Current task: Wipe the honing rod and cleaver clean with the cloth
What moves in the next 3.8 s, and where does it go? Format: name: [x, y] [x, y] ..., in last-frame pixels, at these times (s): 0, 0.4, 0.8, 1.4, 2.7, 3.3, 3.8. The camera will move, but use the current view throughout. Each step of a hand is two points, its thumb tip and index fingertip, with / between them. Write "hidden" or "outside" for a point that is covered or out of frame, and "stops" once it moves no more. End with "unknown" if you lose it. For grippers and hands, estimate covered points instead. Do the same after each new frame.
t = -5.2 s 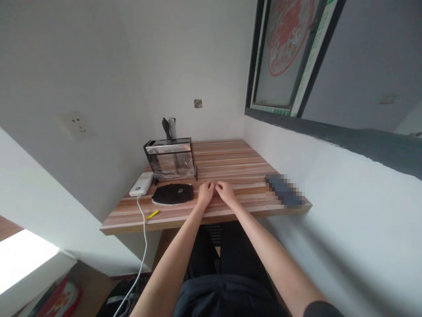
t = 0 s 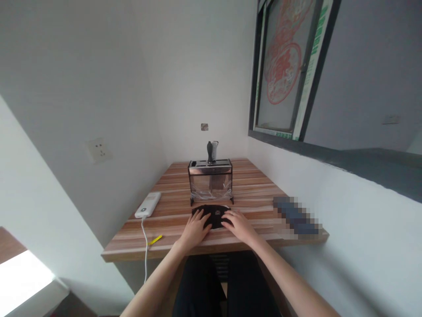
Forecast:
left hand: [209, 225]/[210, 214] [215, 223]/[217, 213] [212, 220]/[215, 213] [206, 195]/[210, 195] [204, 177]/[208, 165] [204, 172]/[207, 165] [210, 155]/[215, 153]
right hand: [223, 222]/[220, 219] [232, 220]/[229, 217] [232, 219]/[228, 216] [227, 195]/[225, 196] [205, 145]/[210, 143] [204, 150]/[209, 146] [219, 155]/[217, 153]

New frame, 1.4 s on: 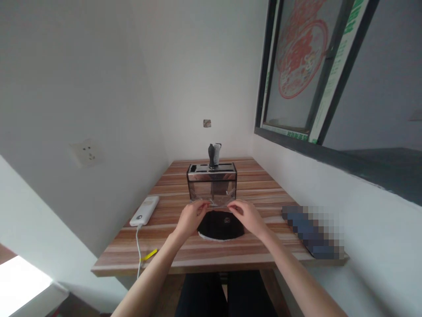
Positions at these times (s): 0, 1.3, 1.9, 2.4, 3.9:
honing rod with black handle: [212, 164] [212, 160] [211, 163] hidden [209, 150]
left hand: [206, 206]/[211, 206] [205, 185]/[209, 172] [204, 180]/[208, 172] [211, 161]/[217, 159] [209, 128]/[207, 131]
right hand: [230, 208]/[227, 208] [206, 149]/[212, 146] [204, 154]/[211, 149] [222, 160]/[220, 158] [229, 171]/[230, 163]

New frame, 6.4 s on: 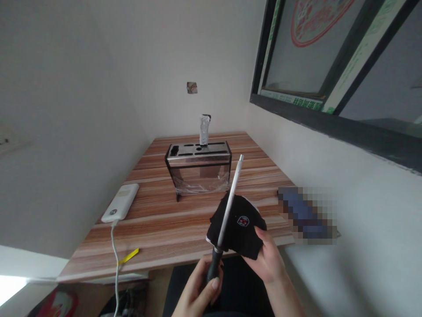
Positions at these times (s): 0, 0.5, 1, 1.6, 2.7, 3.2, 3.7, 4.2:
black cloth with white underside: [237, 226] [232, 226] [224, 232] [212, 238] [243, 206] [244, 207] [224, 222] [203, 237]
honing rod with black handle: [224, 225] [223, 224] [221, 225] [222, 227] [230, 248] [224, 240] [219, 233] [216, 228]
left hand: [217, 277]/[223, 266] [214, 267]/[214, 258] [213, 268]/[211, 258] [216, 267]/[213, 263] [219, 281]/[219, 288] unknown
right hand: [255, 226]/[240, 211] [253, 218]/[237, 218] [231, 220]/[224, 220] [215, 232]/[211, 233] [248, 198]/[243, 206] [250, 199]/[243, 205] unknown

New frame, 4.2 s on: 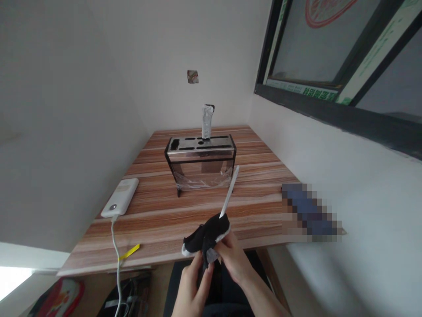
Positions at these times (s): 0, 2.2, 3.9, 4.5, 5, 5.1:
black cloth with white underside: [206, 236] [217, 225] [248, 205] [208, 227] [246, 199] [250, 198]
honing rod with black handle: [218, 225] [224, 229] hidden [219, 222] [229, 237] [228, 239]
right hand: [207, 236]/[202, 239] [223, 220]/[220, 225] [246, 201]/[243, 205] [213, 223]/[216, 230] [249, 193]/[247, 197] [252, 192]/[251, 195]

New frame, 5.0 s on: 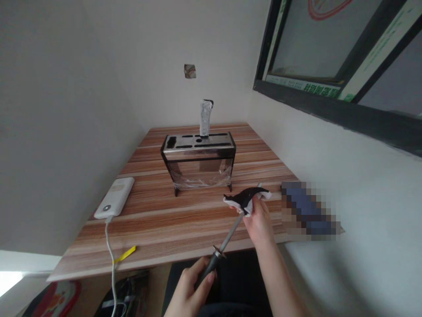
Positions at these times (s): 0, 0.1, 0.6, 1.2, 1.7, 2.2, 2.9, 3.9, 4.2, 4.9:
black cloth with white underside: [246, 199] [250, 198] [237, 206] [210, 230] [247, 204] [243, 209] [214, 227] [228, 218] [208, 234] [243, 202]
honing rod with black handle: [228, 238] [227, 240] [221, 240] [219, 226] [225, 245] [222, 247] [220, 226] [218, 242] [212, 228] [223, 244]
left hand: [216, 271]/[217, 279] [211, 274]/[213, 286] [210, 272]/[212, 274] [212, 262]/[214, 258] [210, 282]/[212, 277] [206, 283]/[208, 284] [209, 266]/[212, 265] [206, 277]/[208, 275] [205, 266]/[205, 267] [211, 279]/[212, 275]
right hand: [249, 193]/[247, 196] [252, 192]/[251, 195] [242, 200]/[237, 202] [217, 222]/[217, 230] [253, 198]/[250, 202] [246, 204]/[244, 206] [220, 223]/[219, 228] [228, 221]/[231, 216] [204, 241]/[203, 238] [247, 201]/[249, 197]

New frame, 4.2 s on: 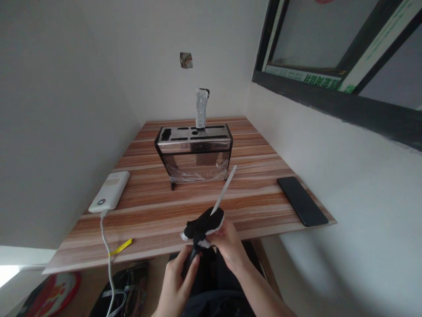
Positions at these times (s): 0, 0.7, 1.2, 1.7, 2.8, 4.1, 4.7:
black cloth with white underside: [203, 226] [239, 195] [244, 196] [206, 227] hidden [240, 194] [245, 194]
honing rod with black handle: [208, 221] [218, 236] [221, 237] [212, 220] [218, 240] [217, 239] [219, 245]
left hand: [200, 257]/[201, 258] [206, 269]/[208, 265] [207, 269]/[211, 264] [202, 254]/[204, 251] [200, 270]/[206, 283] [203, 275]/[205, 280] [201, 272]/[205, 291]
right hand: [199, 233]/[199, 230] [243, 194]/[246, 190] [249, 193]/[249, 191] [204, 231]/[206, 222] unknown

